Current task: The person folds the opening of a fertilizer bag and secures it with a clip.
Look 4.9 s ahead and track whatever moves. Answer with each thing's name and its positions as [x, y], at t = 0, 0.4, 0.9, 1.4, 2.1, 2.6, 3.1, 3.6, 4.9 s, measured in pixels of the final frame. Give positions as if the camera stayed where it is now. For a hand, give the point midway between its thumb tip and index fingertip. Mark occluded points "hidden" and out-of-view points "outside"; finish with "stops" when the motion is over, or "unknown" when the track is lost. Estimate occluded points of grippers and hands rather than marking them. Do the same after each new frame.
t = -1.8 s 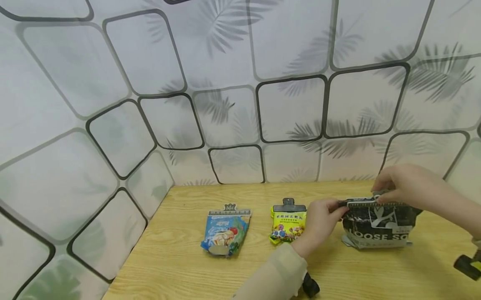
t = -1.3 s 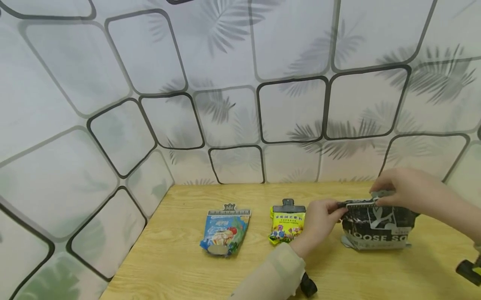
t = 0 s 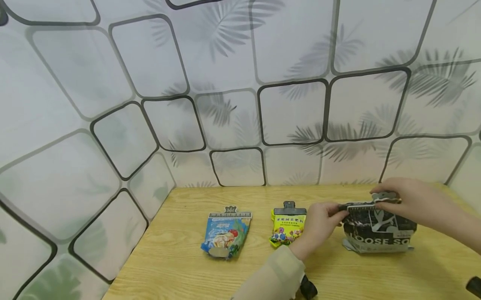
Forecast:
right hand: [373, 202] [372, 200] [376, 203] [392, 204] [399, 207] [402, 207] [402, 205] [407, 204] [409, 212]

